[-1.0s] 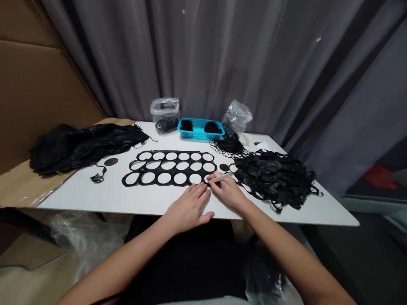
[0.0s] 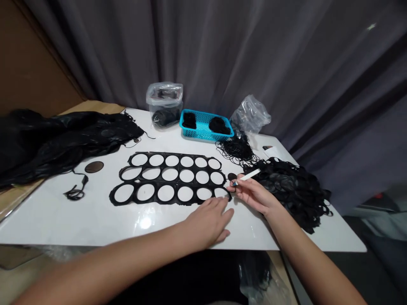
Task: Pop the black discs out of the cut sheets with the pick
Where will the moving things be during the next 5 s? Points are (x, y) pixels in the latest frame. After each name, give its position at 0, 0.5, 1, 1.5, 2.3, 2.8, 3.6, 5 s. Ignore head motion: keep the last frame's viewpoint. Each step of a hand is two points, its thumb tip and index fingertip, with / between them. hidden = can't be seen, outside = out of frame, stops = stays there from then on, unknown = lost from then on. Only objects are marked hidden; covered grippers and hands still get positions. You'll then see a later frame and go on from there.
white pick tool: (246, 177) (276, 172) (233, 187) (224, 195) (211, 214) (230, 163) (201, 195) (183, 194)
black cut sheet with round holes: (170, 179) (171, 180) (169, 180) (169, 181) (169, 182) (174, 183) (175, 184) (179, 186)
bunch of thin black rings: hidden hidden (211, 191) (204, 196) (207, 182) (209, 174) hidden (169, 192)
left hand: (228, 231)/(231, 214) (233, 207)/(245, 196) (192, 218)/(205, 208) (195, 227)/(202, 208) (189, 225)/(201, 207) (181, 219)/(188, 203) (174, 224)/(182, 210) (159, 231)/(164, 213)
right hand: (237, 182)/(239, 183) (260, 164)/(265, 167) (215, 191)/(217, 195) (207, 199)/(209, 204) (213, 199)/(208, 198) (211, 169)/(217, 174) (187, 202)/(190, 207) (167, 203)/(173, 208)

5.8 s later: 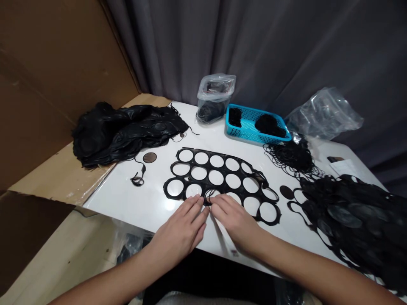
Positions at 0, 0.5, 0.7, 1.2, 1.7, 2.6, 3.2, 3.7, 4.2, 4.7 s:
white pick tool: (219, 231) (230, 162) (214, 180) (211, 195) (223, 150) (185, 206) (294, 140) (308, 134) (296, 136) (280, 136)
bunch of thin black rings: (211, 196) (213, 176) (198, 186) (196, 192) (202, 162) (172, 192) (266, 154) hidden hidden hidden
single thin black ring: hidden hidden hidden hidden hidden hidden (220, 135) (220, 135) (231, 143) (238, 151)
left hand: (204, 225)/(210, 209) (196, 223)/(201, 209) (188, 223)/(191, 208) (188, 224)/(191, 208) (184, 223)/(189, 209) (171, 220)/(176, 205) unknown
right hand: (218, 208)/(212, 210) (211, 169)/(219, 172) (196, 191)/(204, 193) (196, 203)/(199, 209) (206, 155)/(212, 159) (177, 204)/(176, 210) (266, 144)/(274, 148) (300, 140)/(303, 142) (273, 143)/(270, 148) (255, 142)/(258, 149)

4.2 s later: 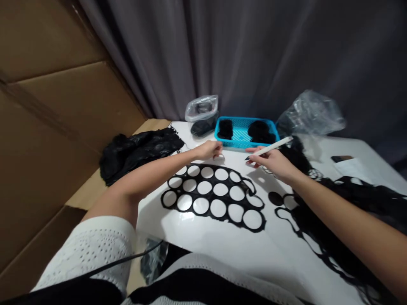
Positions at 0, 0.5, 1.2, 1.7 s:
white pick tool: (270, 148) (242, 155) (250, 151) (287, 134)
single thin black ring: (218, 158) (212, 169) (216, 166) hidden
left hand: (223, 154)/(221, 154) (210, 168)/(209, 161) (208, 168)/(214, 154) (207, 170)/(212, 161)
right hand: (249, 157)/(250, 160) (222, 162)/(230, 166) (228, 155)/(236, 159) (263, 146)/(268, 148)

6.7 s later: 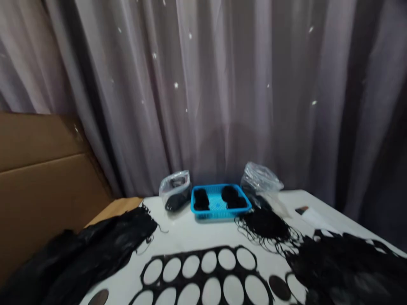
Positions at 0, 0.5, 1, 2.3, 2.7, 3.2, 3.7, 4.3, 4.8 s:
white pick tool: hidden hidden (309, 234) (247, 258) (255, 236) (233, 245) (276, 232) (228, 262) (227, 272)
black cut sheet with round holes: (203, 286) (203, 286) (203, 286) (203, 286) (197, 303) outside outside outside outside

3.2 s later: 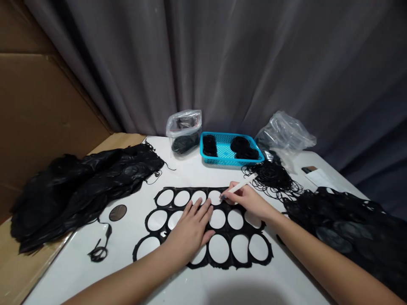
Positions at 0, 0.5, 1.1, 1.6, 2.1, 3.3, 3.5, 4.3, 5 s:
white pick tool: (240, 186) (278, 180) (231, 196) (229, 203) (258, 168) (233, 171) (234, 168) (193, 205) (191, 179)
bunch of thin black rings: hidden hidden hidden hidden (243, 176) (225, 176) (220, 179) (179, 202) (176, 191)
left hand: (212, 231)/(214, 209) (213, 232)/(215, 210) (213, 232)/(215, 209) (213, 232)/(216, 209) (212, 234)/(216, 208) (197, 236)/(196, 212) (197, 236)/(195, 210) (186, 238)/(182, 213) (175, 233)/(171, 213)
right hand: (224, 193)/(228, 198) (261, 171)/(264, 174) (218, 202)/(218, 206) (218, 205)/(217, 209) (243, 168)/(248, 174) (227, 172)/(227, 176) (219, 172)/(225, 177) (182, 210)/(181, 214) (178, 187)/(187, 190)

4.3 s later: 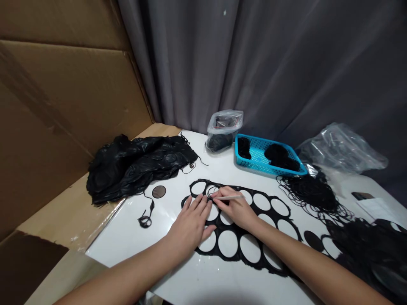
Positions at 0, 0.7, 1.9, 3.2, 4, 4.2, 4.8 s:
white pick tool: (226, 197) (228, 172) (262, 155) (340, 219) (401, 227) (348, 230) (323, 240)
bunch of thin black rings: (213, 191) (212, 181) (242, 155) (287, 213) hidden hidden hidden
left hand: (215, 226)/(212, 203) (205, 219)/(202, 200) (197, 219)/(199, 202) (283, 205)/(285, 186) (278, 238)/(281, 224) (273, 256)/(281, 233) (273, 256)/(289, 242)
right hand: (215, 200)/(214, 203) (214, 177)/(221, 182) (240, 152)/(247, 159) (319, 221)/(320, 225) (362, 213)/(368, 219) (313, 221)/(320, 230) (297, 231)/(296, 234)

